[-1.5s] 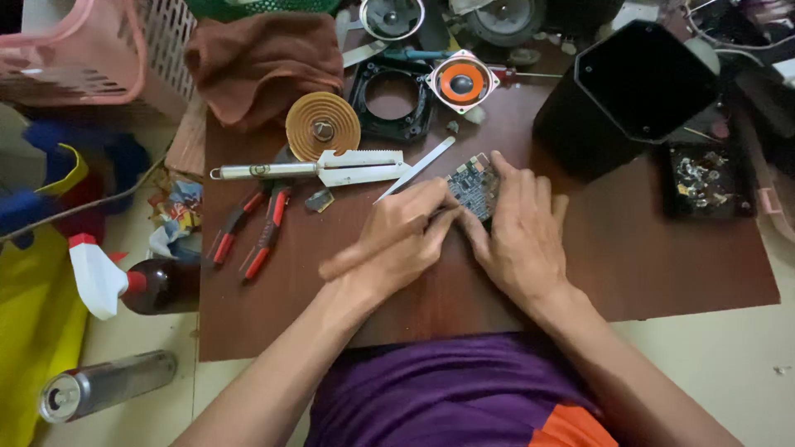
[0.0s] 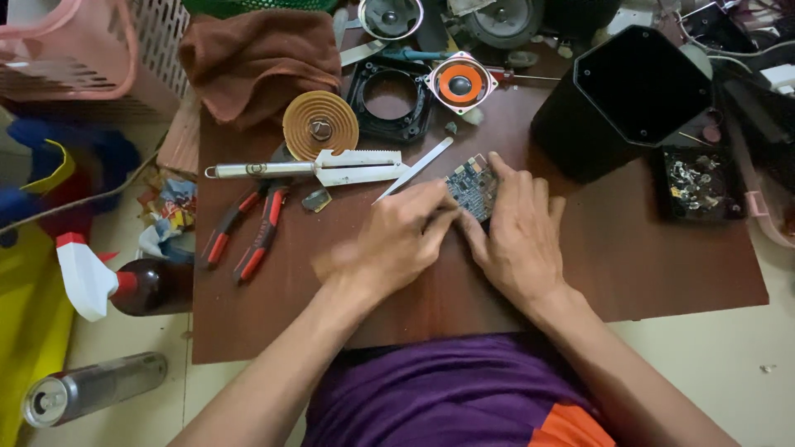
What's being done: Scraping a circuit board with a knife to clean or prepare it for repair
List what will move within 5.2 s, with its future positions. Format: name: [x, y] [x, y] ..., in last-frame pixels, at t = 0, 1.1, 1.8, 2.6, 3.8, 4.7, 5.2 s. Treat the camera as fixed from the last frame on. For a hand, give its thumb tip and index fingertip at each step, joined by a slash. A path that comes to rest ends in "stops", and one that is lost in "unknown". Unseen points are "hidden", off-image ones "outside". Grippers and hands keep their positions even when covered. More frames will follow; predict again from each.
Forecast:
wooden-handled knife: [385, 240] [398, 247] [347, 187] [349, 186] [318, 172] [329, 195] [337, 206]
left hand: [454, 209]/[450, 216] [451, 208]/[456, 211] [443, 192]/[437, 194] [441, 194]/[439, 194] [428, 178]/[422, 180] [435, 183]/[432, 187] [439, 187]/[436, 192]
right hand: [459, 218]/[493, 158] [456, 217]/[493, 158] [448, 220]/[494, 162] [448, 216]/[495, 161] [442, 202]/[492, 161] stops

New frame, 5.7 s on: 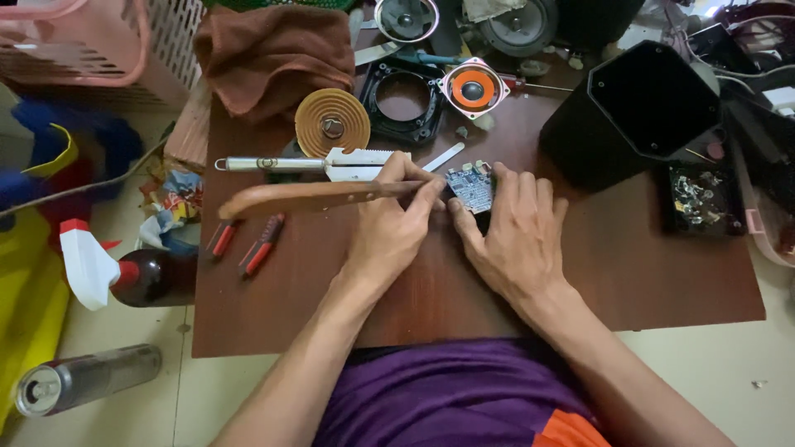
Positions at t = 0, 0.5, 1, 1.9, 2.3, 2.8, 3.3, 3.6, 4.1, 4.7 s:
wooden-handled knife: [335, 194] [345, 205] [355, 210] [348, 209] [352, 207] [337, 192] [334, 201] [339, 202] [338, 198] [334, 185]
left hand: [439, 179]/[436, 182] [448, 190]/[444, 196] [445, 189]/[442, 196] [447, 190]/[445, 200] [448, 187]/[442, 190] stops

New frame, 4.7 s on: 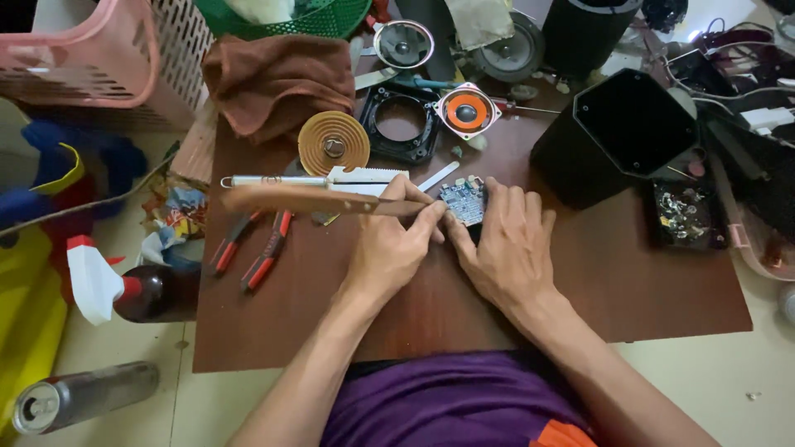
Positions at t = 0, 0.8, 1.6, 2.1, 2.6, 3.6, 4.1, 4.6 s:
wooden-handled knife: [335, 202] [320, 194] [325, 201] [329, 223] [326, 215] [330, 196] [284, 233] [318, 244]
small blue circuit board: [463, 201] [464, 202] [461, 199] [461, 198] [460, 197] [460, 199] [471, 217] [468, 219]
left hand: [441, 202]/[436, 205] [432, 194]/[423, 196] [434, 198]/[427, 198] [438, 202]/[432, 204] [435, 197]/[432, 201] [445, 203]/[432, 205] [378, 213]/[380, 224] [423, 206]/[419, 203]
right hand: [447, 222]/[489, 183] [451, 225]/[488, 179] [448, 220]/[485, 180] [451, 216]/[482, 182] [450, 213]/[482, 181] [450, 219]/[483, 182] [451, 238]/[501, 203] [457, 245]/[503, 189]

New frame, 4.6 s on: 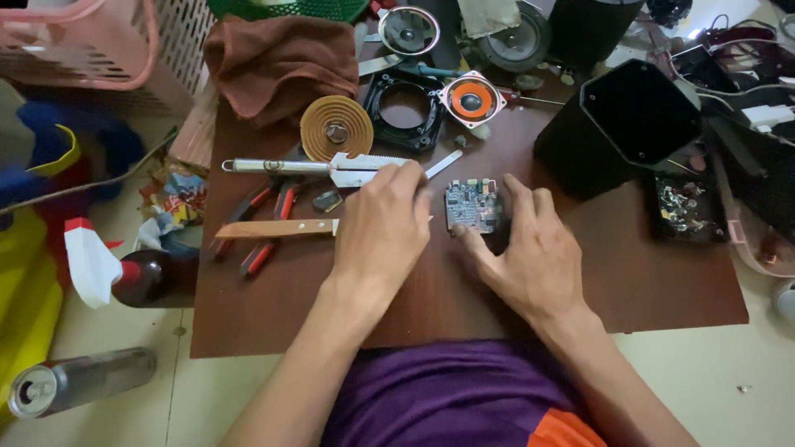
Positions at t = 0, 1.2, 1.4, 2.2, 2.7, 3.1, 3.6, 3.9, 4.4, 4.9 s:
metal tweezers: [431, 173] [420, 132] [439, 121] [442, 126] [428, 153] [429, 211] [420, 210] [417, 209] [414, 207] [416, 200]
small gray-green wad: [461, 142] [461, 142] [461, 142] [465, 138] [457, 160] [451, 177] [443, 198] [442, 196] [442, 199] [442, 189]
left hand: [427, 191]/[423, 189] [432, 138]/[425, 130] [455, 131]/[451, 121] [455, 133]/[451, 123] [440, 157]/[432, 155] [438, 210]/[438, 207] [435, 205]/[431, 205] [432, 202]/[430, 203] [430, 202]/[429, 201] [429, 196]/[427, 195]
right hand: [460, 231]/[507, 177] [454, 232]/[487, 170] [454, 229]/[487, 170] [455, 230]/[489, 170] [451, 227]/[487, 170] [460, 228]/[481, 173] stops

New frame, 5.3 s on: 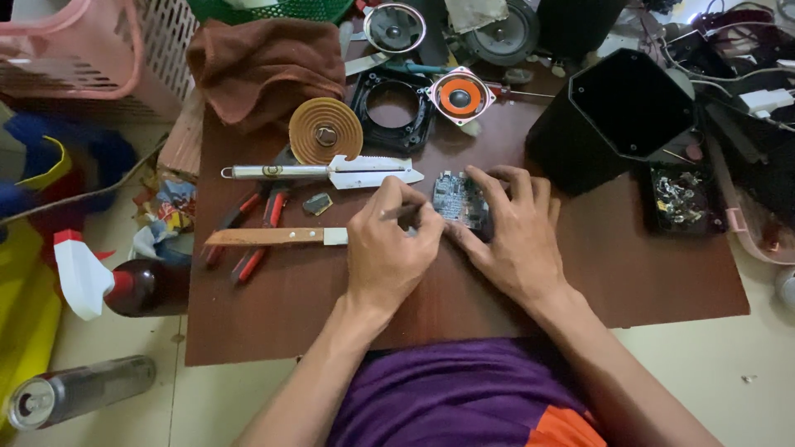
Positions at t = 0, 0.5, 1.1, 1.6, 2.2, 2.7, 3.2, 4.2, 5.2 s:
wooden-handled knife: [317, 236] [317, 236] [317, 236] [317, 236] [317, 236] [317, 236] [317, 236] [317, 236] [313, 271]
small blue circuit board: [458, 201] [457, 203] [455, 202] [457, 193] [458, 187] [461, 198] [454, 198] [473, 184] [484, 184]
left hand: [424, 203]/[421, 204] [431, 207]/[427, 206] [437, 213]/[431, 213] [430, 200]/[425, 201] [429, 201]/[426, 199] [419, 194]/[419, 193] [423, 198]/[423, 198] [418, 201]/[433, 187] [358, 250]/[363, 237]
right hand: [450, 230]/[467, 172] [447, 234]/[468, 176] [448, 233]/[468, 174] [454, 234]/[478, 168] [448, 225]/[485, 171] [438, 233]/[491, 154] [448, 232]/[474, 182] [452, 213]/[503, 166] [461, 208]/[513, 160]

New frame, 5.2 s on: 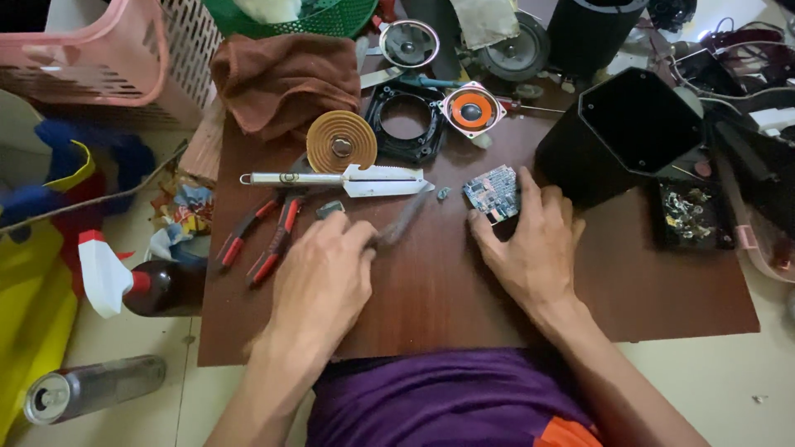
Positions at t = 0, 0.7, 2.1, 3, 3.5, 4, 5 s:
wooden-handled knife: [325, 276] [408, 239] [407, 240] [364, 229] [363, 206] stops
metal tweezers: [405, 216] [404, 186] stops
left hand: [369, 257]/[374, 244] [449, 199]/[439, 209] [463, 213]/[448, 215] [431, 210]/[437, 202] [442, 197]/[440, 198] [449, 201]/[447, 206] [461, 204]/[448, 209]

